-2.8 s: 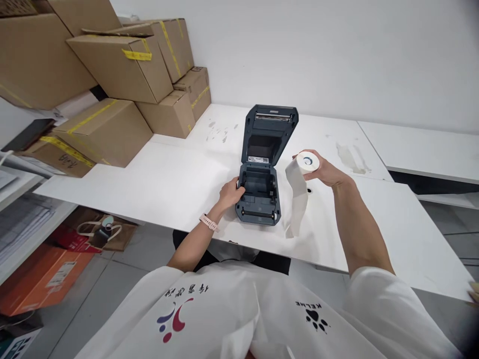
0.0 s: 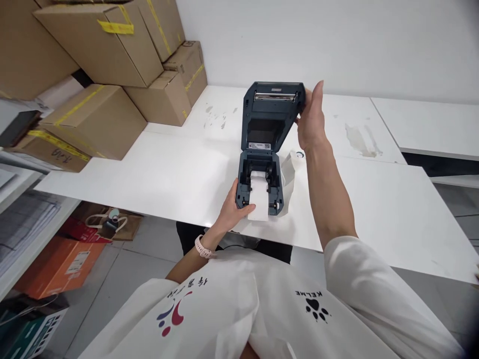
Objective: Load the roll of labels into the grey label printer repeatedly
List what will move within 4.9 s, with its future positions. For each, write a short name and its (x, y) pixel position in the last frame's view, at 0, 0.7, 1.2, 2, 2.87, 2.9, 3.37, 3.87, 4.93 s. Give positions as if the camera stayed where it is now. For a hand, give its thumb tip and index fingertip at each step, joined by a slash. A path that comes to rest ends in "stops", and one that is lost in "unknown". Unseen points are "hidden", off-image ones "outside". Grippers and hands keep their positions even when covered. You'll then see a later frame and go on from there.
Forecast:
grey label printer: (265, 152) (261, 178) (261, 179) (260, 175) (262, 151) stops
small narrow label roll: (258, 177) (258, 177) (258, 177) (258, 177) (258, 177) (258, 177) (256, 175) (297, 174) (323, 182)
left hand: (256, 202)/(238, 177) (255, 192)/(244, 177) (248, 211)/(245, 222) (230, 192)/(233, 193) (251, 172)/(243, 151) (252, 175)/(243, 151) (247, 178)/(236, 152) (248, 175)/(239, 154) (246, 178)/(238, 156)
right hand: (321, 88)/(292, 80) (273, 191)/(277, 179) (274, 192)/(279, 180) (257, 196)/(257, 184) (284, 126)/(307, 88) (284, 124)/(306, 86) (260, 178)/(256, 181) (295, 185)/(286, 174) unknown

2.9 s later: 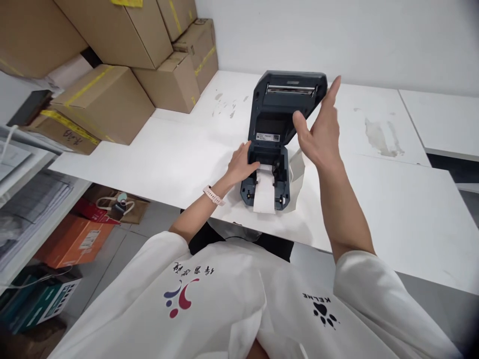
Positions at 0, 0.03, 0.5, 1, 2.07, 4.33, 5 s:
grey label printer: (271, 143) (271, 142) (270, 138) (271, 142) (271, 141) (271, 141) (267, 171)
large wide label roll: (301, 158) (301, 158) (301, 158) (301, 158) hidden (265, 166) (265, 166)
small narrow label roll: (265, 171) (265, 171) (263, 168) (307, 169) (334, 180) stops
left hand: (258, 164)/(251, 142) (259, 167)/(251, 143) (253, 171)/(243, 143) (254, 168)/(246, 145) (252, 171)/(245, 147) (261, 202)/(240, 177) (258, 181)/(247, 167)
right hand: (298, 114)/(329, 71) (299, 112)/(328, 69) (267, 171)/(262, 174) (305, 180)/(295, 168) unknown

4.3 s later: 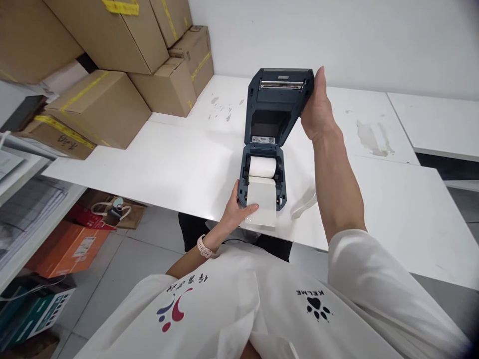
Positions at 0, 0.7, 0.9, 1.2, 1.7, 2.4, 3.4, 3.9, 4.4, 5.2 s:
grey label printer: (268, 143) (265, 172) (265, 172) (266, 172) (264, 172) (266, 173) (268, 142) (268, 143) (268, 143) hidden
large wide label roll: (262, 168) (262, 168) (262, 168) (262, 168) (262, 168) (262, 168) (262, 168) (259, 166) (315, 142) (304, 149)
small narrow label roll: (311, 195) (311, 195) (311, 195) (311, 195) (311, 195) (311, 195) (311, 195) (311, 195) (311, 195) (328, 176)
left hand: (259, 203)/(238, 178) (255, 182)/(245, 169) (256, 187)/(250, 173) (253, 190)/(244, 176) (262, 214)/(251, 227) (244, 189)/(241, 172) (250, 171)/(244, 152) unknown

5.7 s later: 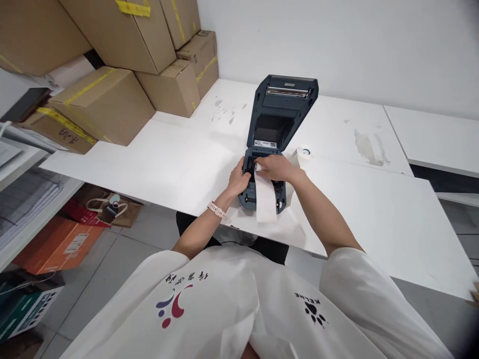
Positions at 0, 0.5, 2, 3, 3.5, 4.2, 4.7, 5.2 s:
grey label printer: hidden (269, 145) (268, 174) (265, 176) (266, 175) (269, 171) (269, 147) (269, 144)
right hand: (259, 171)/(256, 164) (263, 194)/(255, 189) (294, 172)/(290, 157) (275, 190)/(280, 175) (275, 194)/(285, 175) (288, 192)/(301, 167) (281, 132)/(278, 118) (264, 182)/(256, 177)

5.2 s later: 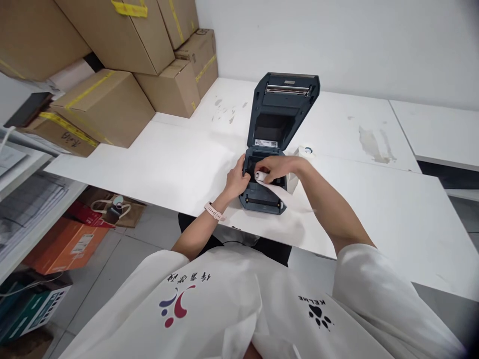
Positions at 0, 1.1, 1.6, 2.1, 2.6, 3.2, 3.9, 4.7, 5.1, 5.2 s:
grey label printer: (271, 144) (271, 145) (274, 141) (273, 142) (272, 144) (272, 145) (267, 176) stops
large wide label roll: (306, 152) (307, 150) (268, 163) (263, 169) (264, 171) (264, 171) hidden hidden hidden hidden
small narrow label roll: (260, 177) (326, 176) stops
right hand: (266, 182)/(258, 177) (300, 160)/(302, 143) (273, 175)/(255, 136) (258, 178)/(247, 151) (258, 211)/(254, 195) (282, 184)/(282, 163) (282, 186)/(298, 166) (278, 192)/(284, 178) unknown

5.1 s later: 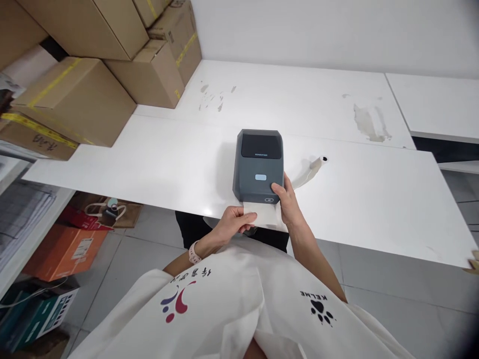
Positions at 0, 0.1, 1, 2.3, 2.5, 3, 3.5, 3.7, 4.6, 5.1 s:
grey label printer: (260, 166) (260, 166) (259, 166) (263, 130) stops
large wide label roll: hidden hidden hidden (253, 161) (271, 154) (304, 138) (302, 143) stops
small narrow label roll: (322, 161) (322, 161) (322, 161) (322, 161) (322, 161) (322, 161) (321, 162) (327, 164) (255, 164) (255, 165)
left hand: (260, 215)/(248, 229) (259, 216)/(248, 233) (238, 185)/(235, 166) (238, 167)/(242, 157) stops

